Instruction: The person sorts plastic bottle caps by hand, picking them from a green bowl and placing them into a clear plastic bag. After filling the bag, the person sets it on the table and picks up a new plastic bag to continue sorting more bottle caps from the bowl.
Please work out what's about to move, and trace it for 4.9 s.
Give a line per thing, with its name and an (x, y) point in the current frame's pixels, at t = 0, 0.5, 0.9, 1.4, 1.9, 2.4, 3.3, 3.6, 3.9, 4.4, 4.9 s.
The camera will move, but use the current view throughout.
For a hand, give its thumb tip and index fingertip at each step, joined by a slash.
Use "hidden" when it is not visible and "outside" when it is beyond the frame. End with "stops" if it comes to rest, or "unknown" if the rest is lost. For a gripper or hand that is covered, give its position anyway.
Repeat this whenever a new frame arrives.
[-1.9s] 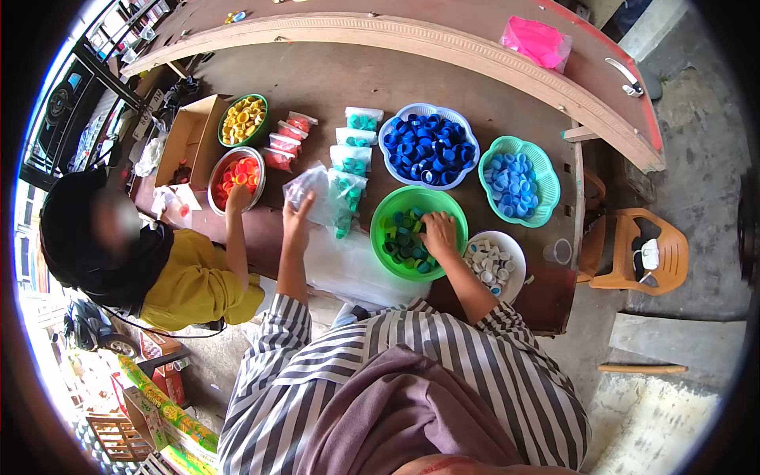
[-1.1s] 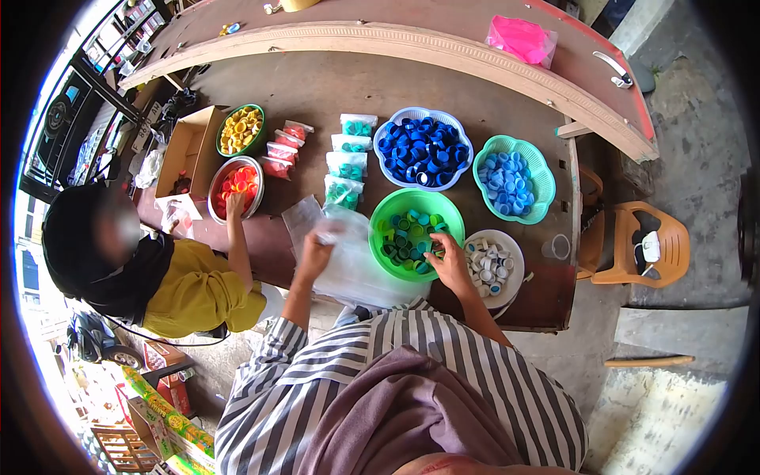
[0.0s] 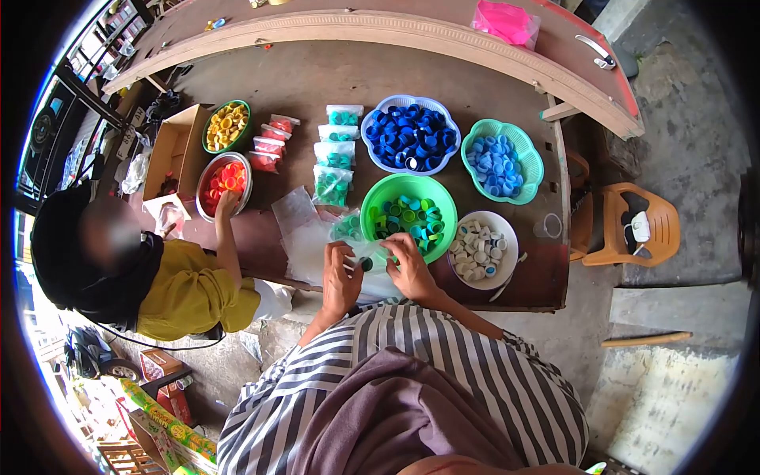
clear plastic bag of green caps: (360, 246) (338, 222) (335, 214) (351, 215) (341, 225) (346, 220) (344, 213) (355, 214) (352, 217) (350, 222) (361, 223)
left hand: (358, 265)/(354, 253) (318, 237)/(327, 214) (324, 231)/(328, 203) (340, 235)/(349, 202) (328, 244)/(336, 211) (337, 239)/(347, 208) (328, 226)/(337, 195) (343, 228)/(352, 196) (341, 233)/(348, 201) (336, 237)/(344, 205) (352, 243)/(359, 212)
right hand: (386, 265)/(383, 243) (422, 219)/(422, 218) (416, 218)/(416, 217) (390, 214)/(386, 198) (395, 230)/(397, 225) (397, 218)/(409, 208) (405, 215)/(404, 211) (389, 203)/(391, 193) (379, 208)/(381, 197) (398, 230)/(399, 230) (374, 239)/(369, 230)

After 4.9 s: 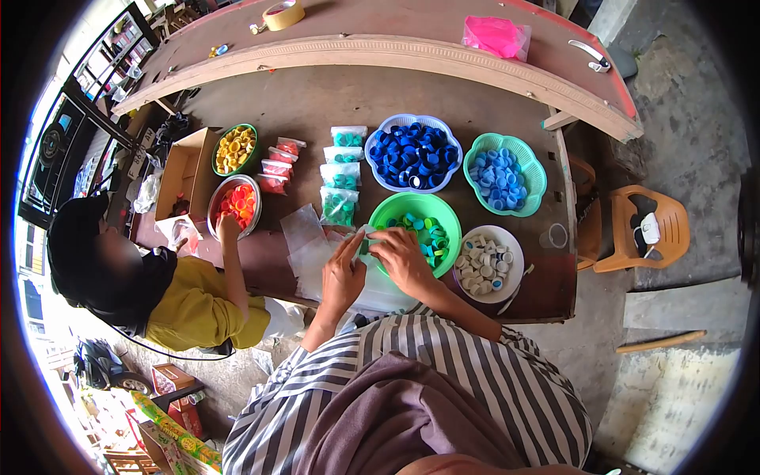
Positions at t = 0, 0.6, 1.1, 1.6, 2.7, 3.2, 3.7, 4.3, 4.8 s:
clear plastic bag of green caps: (365, 242) (347, 241) (353, 255) (353, 252) (363, 251) (395, 257) (410, 262) (406, 230) (440, 235)
left hand: (357, 261)/(362, 231) (336, 255)/(339, 225) (342, 271)/(346, 243) (340, 263)/(350, 233) (360, 292)/(381, 261) (376, 297)/(394, 273) (370, 302)/(386, 279) (376, 286)/(384, 262) (410, 264)/(415, 264)
right hand: (378, 257)/(373, 249) (410, 248)/(408, 242) (405, 258)/(408, 253) (368, 269)/(355, 256) (354, 216)/(350, 195) (419, 211)/(417, 194) (448, 214)/(451, 210) (446, 226)/(450, 188) (460, 231)/(456, 210)

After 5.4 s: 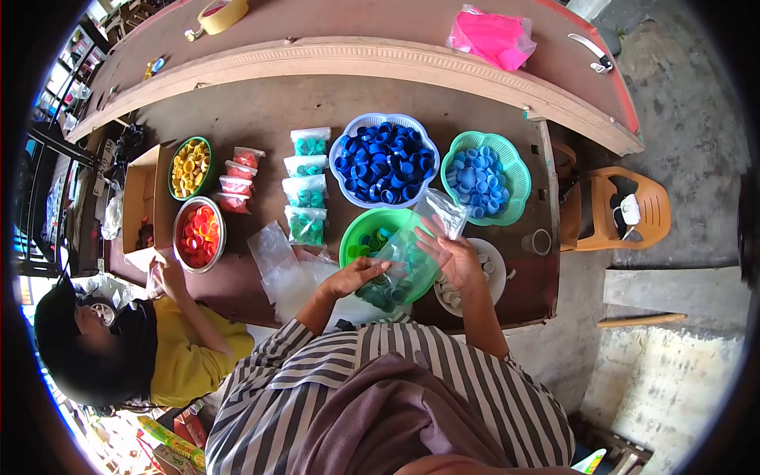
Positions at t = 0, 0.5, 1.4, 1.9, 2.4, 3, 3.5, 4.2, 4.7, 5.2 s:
clear plastic bag of green caps: (410, 253) (411, 246) (399, 269) (399, 303) (397, 321) (366, 316) (357, 289) (291, 232) (268, 150) (283, 152)
left hand: (389, 267)/(399, 270) (385, 244)/(401, 249) (393, 258)/(397, 260) (389, 289)/(397, 282) (389, 307)/(398, 300) (349, 288)/(368, 284) (337, 313)/(335, 277) (277, 233)/(275, 222) (264, 146)/(262, 139) (275, 146)/(267, 139)
right hand: (440, 238)/(431, 218) (439, 227)/(437, 203) (428, 258)/(407, 247) (433, 309)/(444, 252) (416, 309)/(417, 291) (370, 347)/(374, 315) (377, 303)/(367, 284) (356, 274)/(357, 259) (399, 264)/(398, 258) (409, 253)/(410, 249)

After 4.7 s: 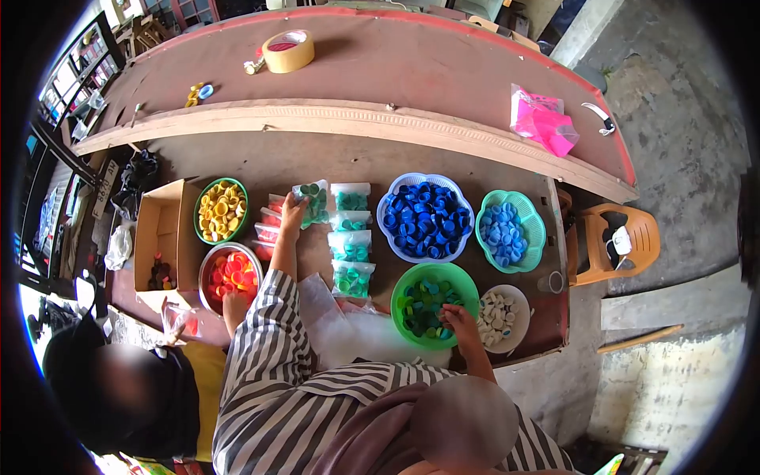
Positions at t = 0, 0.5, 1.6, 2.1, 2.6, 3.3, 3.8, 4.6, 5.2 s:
clear plastic bag: hidden hidden hidden (401, 359) (403, 361) (441, 331) (454, 328) (440, 347) (432, 348)
left hand: (308, 197)/(303, 190) (313, 197)/(303, 189) (374, 347)/(375, 336) (384, 361)/(384, 350) (385, 356)/(384, 354) (385, 326)/(383, 321) (388, 313)/(379, 301) (437, 334)/(434, 329) (440, 343)/(450, 333)
right hand: (446, 312)/(443, 306) (454, 301)/(452, 297) (438, 352)/(438, 348) (428, 366)/(431, 361) (430, 364)/(437, 360) (494, 321)/(492, 314) (489, 319)/(491, 315) (458, 334)/(458, 324) (464, 338)/(469, 330)

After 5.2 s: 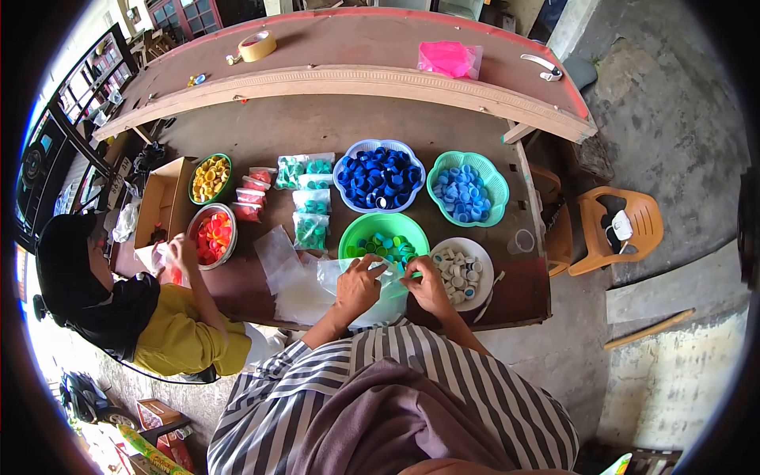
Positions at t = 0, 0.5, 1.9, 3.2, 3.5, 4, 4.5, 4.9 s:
clear plastic bag: (368, 285) (354, 292) (338, 251) (322, 247) (327, 242) (340, 247) (347, 258) (352, 261)
left hand: (375, 279)/(385, 270) (370, 291)/(379, 279) (321, 256)/(328, 237) (303, 253)/(314, 228) (308, 250)/(319, 227) (322, 253)/(333, 231) (331, 261)/(342, 241) (339, 265)/(349, 243)
right hand: (404, 280)/(407, 269) (389, 294)/(385, 278) (376, 253)/(373, 252) (376, 258)/(374, 257) (372, 256)/(374, 253) (371, 251)/(373, 248) (394, 240)/(391, 236) (363, 254)/(360, 246)

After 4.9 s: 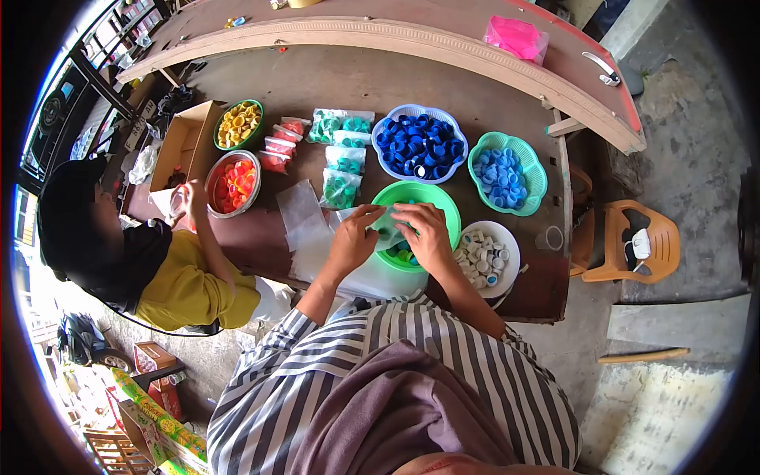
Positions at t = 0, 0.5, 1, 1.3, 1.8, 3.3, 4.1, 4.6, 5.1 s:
clear plastic bag: (385, 229) (357, 213) (374, 209) (381, 213) (365, 214) (377, 210) (368, 211) (381, 213) (381, 207)
left hand: (370, 232)/(384, 210) (337, 219)/(350, 193) (354, 216)/(367, 194) (363, 220)/(377, 199) (345, 221)/(359, 197) (356, 221)/(369, 195) (346, 222)/(360, 196) (360, 222)/(373, 197) (360, 216)/(375, 191)
right hand: (398, 225)/(397, 215) (392, 241)/(389, 236) (412, 227)/(407, 228) (423, 204)/(425, 193) (400, 236)/(398, 227) (399, 235)/(399, 225) (397, 248)/(394, 248) (396, 211)/(398, 195) (418, 218)/(418, 206)

